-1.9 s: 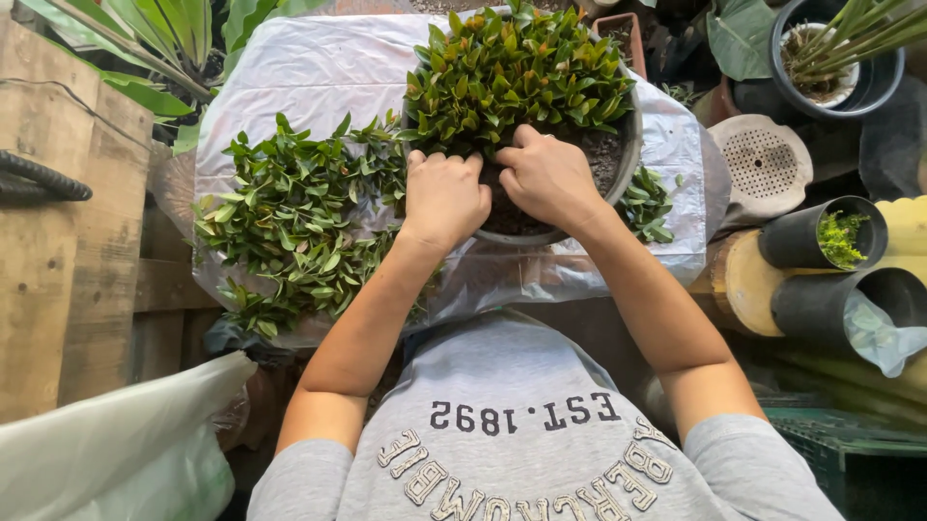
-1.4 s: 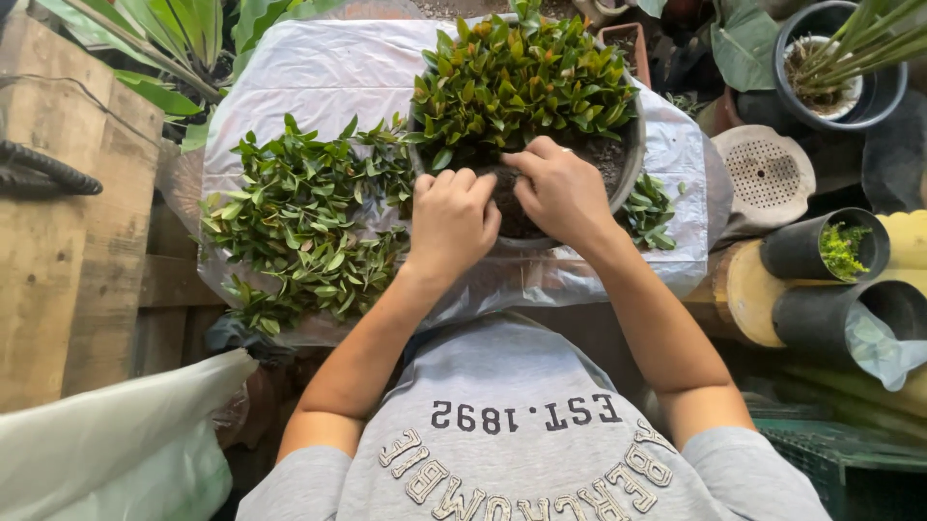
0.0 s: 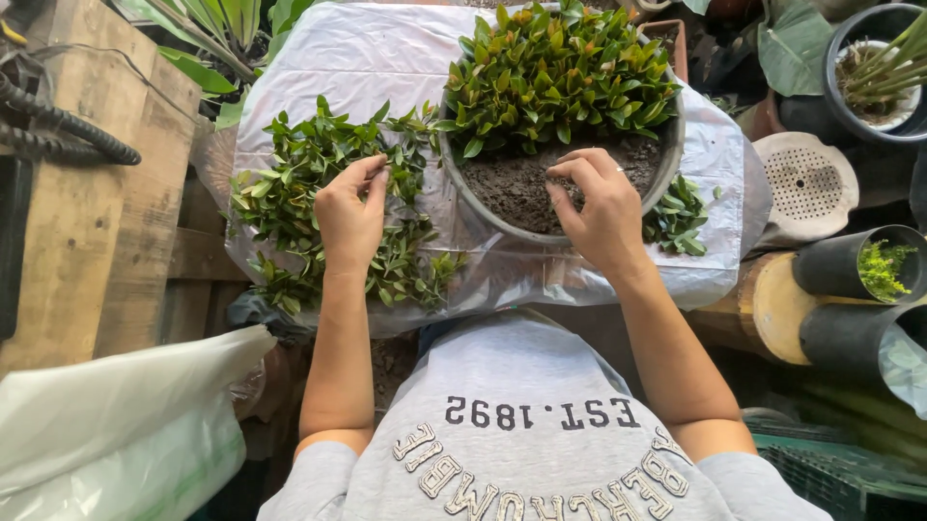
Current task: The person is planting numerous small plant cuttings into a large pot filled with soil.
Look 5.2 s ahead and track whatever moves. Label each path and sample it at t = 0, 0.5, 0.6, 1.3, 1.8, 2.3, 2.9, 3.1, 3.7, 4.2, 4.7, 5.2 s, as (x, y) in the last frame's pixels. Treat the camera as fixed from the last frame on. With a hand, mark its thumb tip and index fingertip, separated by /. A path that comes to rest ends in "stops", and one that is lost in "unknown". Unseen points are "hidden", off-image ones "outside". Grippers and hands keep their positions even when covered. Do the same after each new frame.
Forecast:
small leafy plant cutting: hidden (396, 174) (392, 169) (463, 194) (543, 159) (549, 155) (553, 151) (545, 146) (548, 171) (545, 172) (523, 165) (516, 157)
left hand: (383, 171)/(380, 154) (371, 161)/(376, 142) (367, 159)/(369, 140) (443, 167)/(445, 147) (498, 177)/(498, 120) (545, 174)/(533, 122) (517, 173)/(523, 122) (545, 169)/(528, 110) (568, 188)/(562, 167) (557, 181)/(552, 173) (538, 163)/(532, 162) (531, 154)/(526, 154)
right hand: (553, 186)/(557, 171) (553, 183)/(556, 170) (550, 184)/(551, 169) (523, 215)/(524, 194) (564, 186)/(570, 178) (567, 183)/(577, 177) (569, 179)/(575, 170) (565, 182)/(568, 169) (574, 173)/(576, 166) (570, 169)/(580, 154) (606, 138)/(611, 138) (555, 169)/(562, 155)

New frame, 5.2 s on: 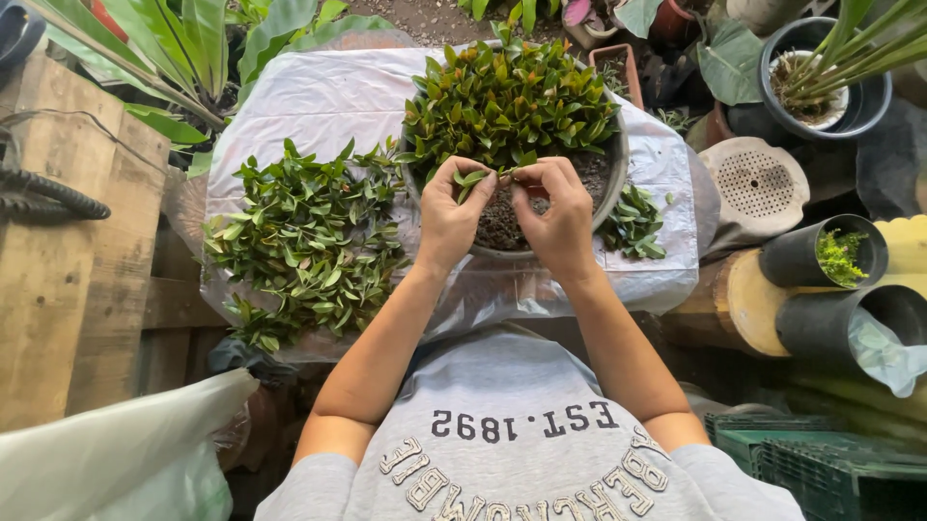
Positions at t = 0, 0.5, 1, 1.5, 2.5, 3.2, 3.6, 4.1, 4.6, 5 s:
small leafy plant cutting: (478, 179) (480, 183) (488, 185) (485, 180) (569, 133) (541, 135) (524, 132) (519, 132) (519, 131) (516, 138)
left hand: (492, 176)/(488, 176) (495, 178)/(491, 178) (504, 184)/(498, 177) (500, 180)/(502, 167) (492, 206)/(501, 189) (489, 174)/(513, 137) (482, 173)/(508, 138) (481, 176)/(505, 135) stops
right hand: (515, 187)/(519, 174) (592, 157)/(593, 150) (655, 193)/(658, 181) (640, 175)/(638, 168) (556, 158)/(571, 124) (538, 153)/(538, 142) (527, 150)/(534, 140) (523, 152)/(531, 141) stops

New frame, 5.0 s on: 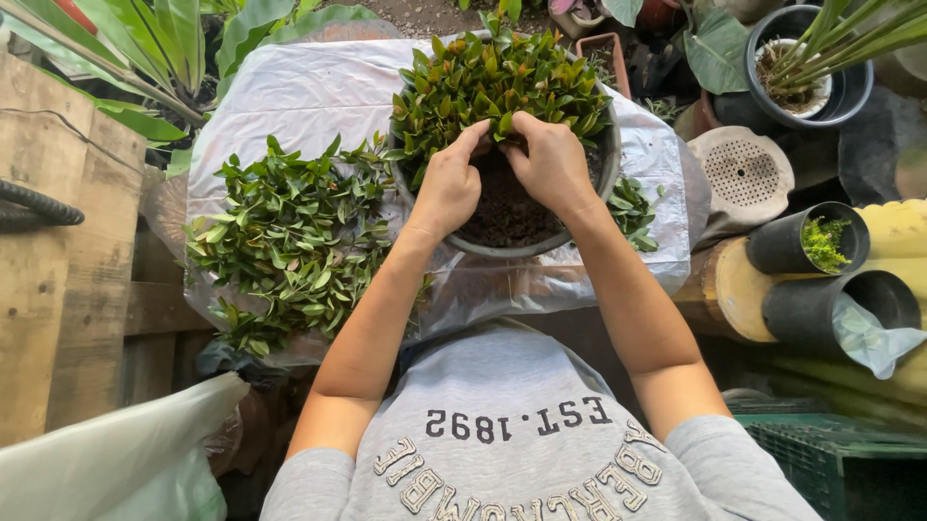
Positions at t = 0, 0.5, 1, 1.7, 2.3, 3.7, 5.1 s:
small leafy plant cutting: (501, 127) (497, 132) (497, 133) (491, 143) stops
left hand: (465, 167)/(486, 120) (466, 169)/(488, 115) (468, 169)/(490, 115) (484, 191)/(478, 181) (491, 193)/(487, 187) (484, 186)/(480, 179) (491, 204)/(486, 191)
right hand: (504, 143)/(512, 131) (502, 150)/(510, 139) (505, 153)/(512, 140) (518, 168)/(518, 161) (515, 179)/(511, 170) (512, 176)/(510, 170) (511, 192)/(501, 177)

